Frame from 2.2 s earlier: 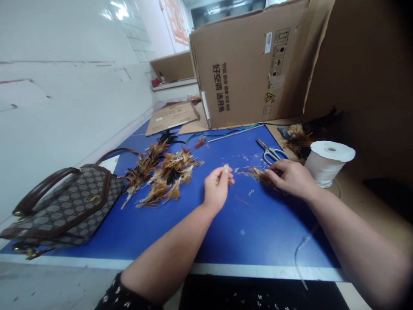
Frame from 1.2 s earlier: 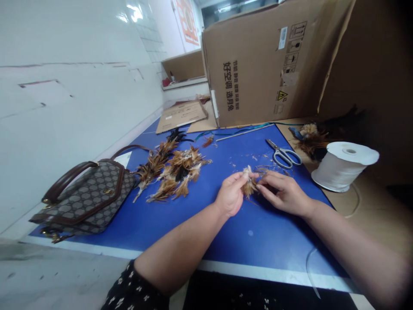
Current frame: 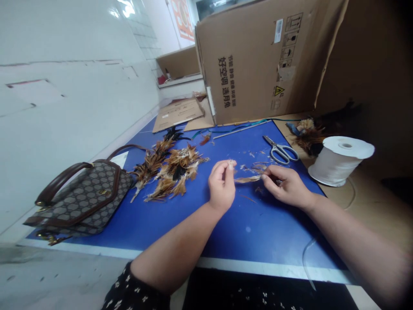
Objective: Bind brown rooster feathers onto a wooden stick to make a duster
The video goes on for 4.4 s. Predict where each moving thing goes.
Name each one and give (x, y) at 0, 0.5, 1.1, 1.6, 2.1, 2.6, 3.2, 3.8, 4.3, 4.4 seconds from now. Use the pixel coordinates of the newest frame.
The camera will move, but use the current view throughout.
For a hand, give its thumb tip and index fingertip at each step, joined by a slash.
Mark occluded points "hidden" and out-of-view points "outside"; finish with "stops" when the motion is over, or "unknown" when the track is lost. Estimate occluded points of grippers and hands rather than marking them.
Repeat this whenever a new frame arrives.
small bunch of brown feathers: (231, 169) (249, 183) (245, 184) (230, 172) (232, 173) (242, 172) (251, 181) (251, 180) (234, 169) (230, 166)
thin white ribbon: (306, 250) (306, 250) (306, 250) (306, 250) (306, 250) (306, 250) (306, 250) (306, 250) (306, 250) (321, 217)
left hand: (234, 167)/(238, 165) (255, 179)/(256, 186) (249, 174)/(251, 177) (230, 162)/(232, 163) (232, 164)/(234, 165) (242, 172)/(247, 173) (250, 182)/(255, 183) (250, 181)/(254, 184) unknown
right hand: (263, 178)/(267, 184) (261, 185)/(257, 188) (274, 168)/(272, 170) (278, 179)/(282, 180) (276, 172)/(275, 172) (267, 173)/(268, 174) (258, 188)/(255, 186) (266, 175)/(265, 174) (285, 226)/(262, 215) (283, 257)/(252, 235)

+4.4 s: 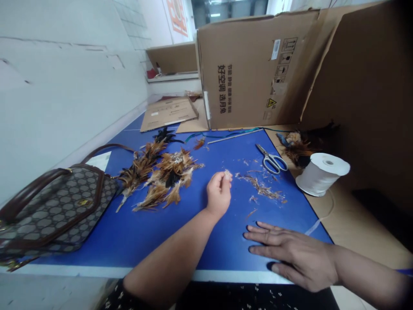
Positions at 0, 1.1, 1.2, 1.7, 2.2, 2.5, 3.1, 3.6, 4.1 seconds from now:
small bunch of brown feathers: (228, 177) (225, 176) (226, 175) (225, 174) (225, 175) (226, 175) (227, 175) (221, 171) (170, 159)
scissors: (268, 158) (268, 158) (268, 158) (268, 158) (268, 158) (268, 158) (266, 146) (264, 144) (264, 144)
white ribbon spool: (322, 174) (322, 174) (322, 174) (313, 170) (329, 168) (337, 166) (332, 164) stops
thin white ribbon: (310, 230) (268, 191) (265, 186) (281, 180) (267, 177) (267, 177) (267, 177) (257, 175) (263, 179)
pile of feather scraps: (262, 187) (262, 187) (262, 187) (241, 157) (243, 161) (243, 161) (243, 161) (245, 164) (239, 163)
left hand: (227, 176)/(230, 179) (225, 174)/(229, 179) (225, 174)/(228, 179) (225, 173)/(228, 178) (225, 173)/(228, 178) (226, 174)/(229, 179) (227, 174)/(229, 179) (220, 170)/(224, 174) (168, 154)/(175, 158)
right hand: (278, 267)/(251, 247) (276, 208)/(282, 183) (270, 204)/(277, 179) (250, 184)/(247, 166) (284, 182)/(281, 165) (288, 170)/(287, 162) (274, 154)/(277, 154) (259, 170)/(261, 158) (229, 294)/(197, 265)

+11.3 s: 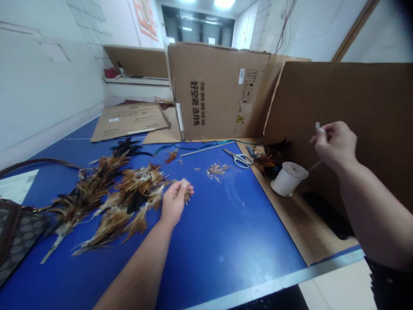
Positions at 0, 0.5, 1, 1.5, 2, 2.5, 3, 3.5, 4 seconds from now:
small bunch of brown feathers: (186, 190) (185, 188) (203, 191) (215, 204) (216, 208) (220, 210) (215, 207) (214, 209) (215, 215)
thin white ribbon: (318, 128) (190, 212) (210, 201) (220, 201) (222, 202) (225, 203) (220, 199) (219, 200) (223, 203)
left hand: (187, 183)/(189, 185) (186, 182)/(189, 184) (202, 190)/(206, 194) (217, 200)/(217, 208) (219, 207)/(215, 216) (222, 207)/(223, 214) (219, 199)/(219, 209) (219, 201)/(217, 211) (222, 206)/(222, 215)
right hand: (319, 132)/(319, 131) (212, 207)/(208, 208) (219, 204)/(218, 204) (224, 202)/(224, 202) (225, 207)/(224, 209) (225, 204)/(224, 206) (225, 204)/(216, 195) (224, 205)/(215, 198) (224, 200)/(223, 207)

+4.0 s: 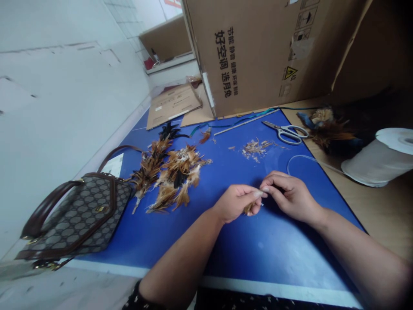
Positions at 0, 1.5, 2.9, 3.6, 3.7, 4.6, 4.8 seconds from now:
small bunch of brown feathers: (254, 201) (256, 184) (255, 183) (254, 183) (251, 182) (256, 187) (256, 183)
thin white ribbon: (263, 194) (257, 188) (257, 185) (256, 187) (253, 186) (257, 190) (257, 185)
left hand: (262, 193)/(262, 203) (255, 186)/(259, 191) (254, 184)/(259, 186) (252, 182)/(258, 190) (250, 183)/(255, 189) (256, 186)/(259, 187) (254, 181)/(257, 186)
right hand: (264, 187)/(264, 194) (260, 195)/(265, 204) (258, 192)/(262, 199) (256, 194)/(258, 201) (257, 195)/(259, 201) (256, 199)/(256, 204) (258, 194)/(258, 197)

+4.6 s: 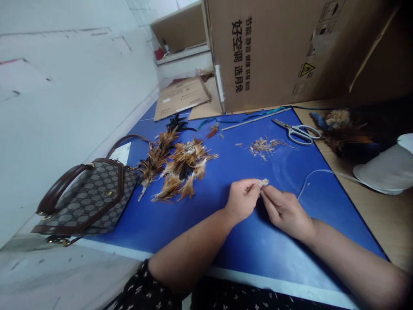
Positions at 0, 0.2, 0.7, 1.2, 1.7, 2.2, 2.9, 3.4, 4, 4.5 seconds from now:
small bunch of brown feathers: (263, 184) (263, 180) (260, 178) (263, 185) (263, 199) (264, 200) (261, 203) (268, 228) (262, 207) (262, 205)
thin white ribbon: (263, 188) (264, 183) (261, 183) (263, 187) (270, 189) (274, 188) (273, 190) (272, 205) (272, 194) (270, 189)
left hand: (263, 183)/(265, 185) (262, 178)/(264, 184) (259, 175)/(260, 179) (263, 179)/(263, 184) (270, 187)/(269, 177) (272, 190)/(272, 188) (273, 192)/(266, 197) (285, 221)/(273, 229) (275, 197)/(271, 204) (274, 193)/(271, 199)
right hand: (262, 196)/(262, 202) (265, 191)/(264, 194) (263, 195)/(260, 190) (263, 202)/(265, 205) (274, 193)/(276, 202) (278, 184)/(279, 191) (280, 187)/(277, 184) (273, 207)/(271, 205) (278, 197)/(277, 201) (272, 189)/(272, 193)

